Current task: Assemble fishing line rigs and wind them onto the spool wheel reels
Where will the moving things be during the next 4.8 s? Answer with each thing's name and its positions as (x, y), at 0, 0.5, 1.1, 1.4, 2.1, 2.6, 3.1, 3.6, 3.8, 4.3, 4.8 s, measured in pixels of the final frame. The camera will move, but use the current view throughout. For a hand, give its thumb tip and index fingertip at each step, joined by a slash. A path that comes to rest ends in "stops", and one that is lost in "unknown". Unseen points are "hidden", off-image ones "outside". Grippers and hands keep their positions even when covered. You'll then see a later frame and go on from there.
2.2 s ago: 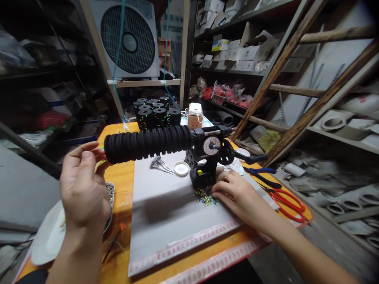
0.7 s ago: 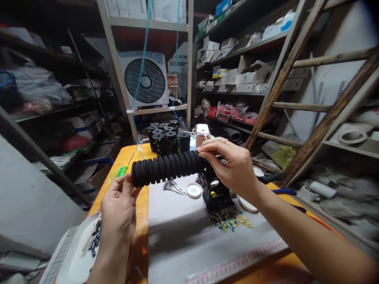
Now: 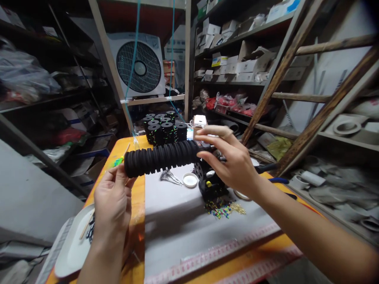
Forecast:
small red bead: hidden hidden hidden (188, 142) (188, 143) (189, 145) (190, 148) stops
right hand: (204, 155)/(198, 148) (209, 210)/(204, 215) (211, 184)/(202, 186) (193, 144)/(188, 143) (196, 144)/(187, 149) (202, 154)/(184, 154) (209, 209)/(204, 212) (204, 199)/(201, 202) (194, 155)/(191, 157) (186, 147)/(183, 151) (194, 167)/(187, 165)

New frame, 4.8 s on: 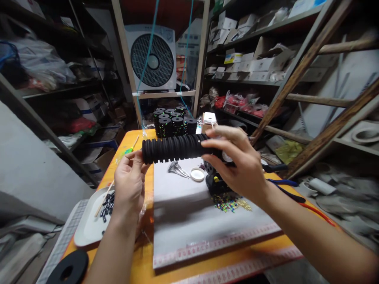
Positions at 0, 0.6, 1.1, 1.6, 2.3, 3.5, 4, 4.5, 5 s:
right hand: (209, 156)/(204, 154) (219, 202)/(216, 207) (203, 143)/(198, 145) (197, 140)/(192, 142) (219, 197)/(216, 203) (196, 138)/(190, 141) (201, 152)/(188, 153) (220, 204)/(220, 211) (196, 143)/(191, 147)

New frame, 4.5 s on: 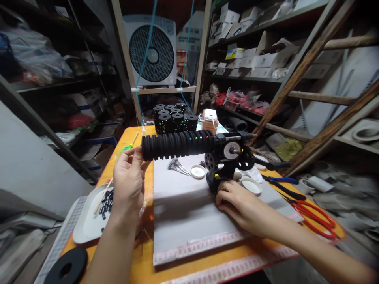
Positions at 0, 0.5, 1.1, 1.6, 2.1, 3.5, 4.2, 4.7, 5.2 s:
right hand: (221, 202)/(220, 208) (198, 139)/(192, 143) (191, 138)/(183, 145) (210, 188)/(204, 192) (206, 192)/(203, 196) (189, 152)/(180, 147) (220, 197)/(214, 201) (179, 136)/(170, 138) (176, 138)/(168, 144)

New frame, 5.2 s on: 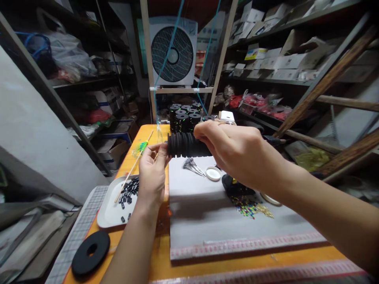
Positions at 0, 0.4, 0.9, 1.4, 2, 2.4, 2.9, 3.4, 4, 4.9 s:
small red bead: hidden hidden hidden hidden (197, 136) (192, 137) (190, 139) stops
right hand: (207, 136)/(197, 141) (209, 138)/(196, 146) (234, 184)/(228, 189) (251, 214)/(253, 219) (207, 135)/(203, 134) (199, 135)/(196, 136) (200, 137)/(194, 141) (231, 191)/(228, 199) (232, 206)/(226, 207) (192, 133)/(184, 133)

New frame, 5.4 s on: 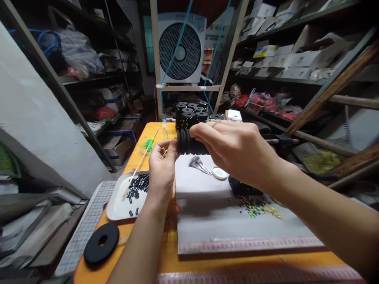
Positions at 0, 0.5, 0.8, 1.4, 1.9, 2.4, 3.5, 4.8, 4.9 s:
right hand: (205, 136)/(196, 140) (200, 134)/(195, 139) (202, 135)/(194, 140) (238, 203)/(237, 207) (214, 153)/(208, 155) (193, 132)/(188, 137) (193, 136)/(189, 141) (192, 132)/(184, 134) (192, 132)/(184, 134)

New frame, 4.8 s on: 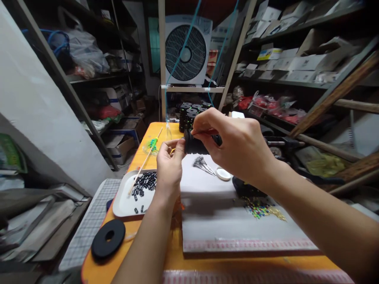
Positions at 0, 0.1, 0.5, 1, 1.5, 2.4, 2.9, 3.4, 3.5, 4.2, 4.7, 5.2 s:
wooden skewer with green beads: (153, 144) (153, 144) (153, 144) (153, 144) (153, 144) (153, 144) (153, 144) (153, 144) (153, 144) (154, 136) (184, 167) (191, 172)
left hand: (184, 136)/(181, 142) (184, 136)/(181, 142) (184, 137)/(181, 142) (187, 136)/(181, 142) (187, 136)/(181, 141) (183, 136)/(180, 141) (184, 137)/(181, 141) (121, 125)/(125, 128) (97, 118)/(100, 118) (156, 140)/(152, 138) (199, 172)/(190, 178) (199, 180)/(199, 170)
right hand: (201, 131)/(194, 133) (201, 131)/(194, 134) (203, 134)/(192, 140) (242, 196)/(230, 201) (240, 193)/(237, 196) (195, 135)/(186, 138) (196, 136)/(190, 146) (204, 199)/(187, 201) (203, 211)/(187, 213) (197, 202)/(185, 200) (219, 198)/(186, 193) (251, 199)/(229, 195)

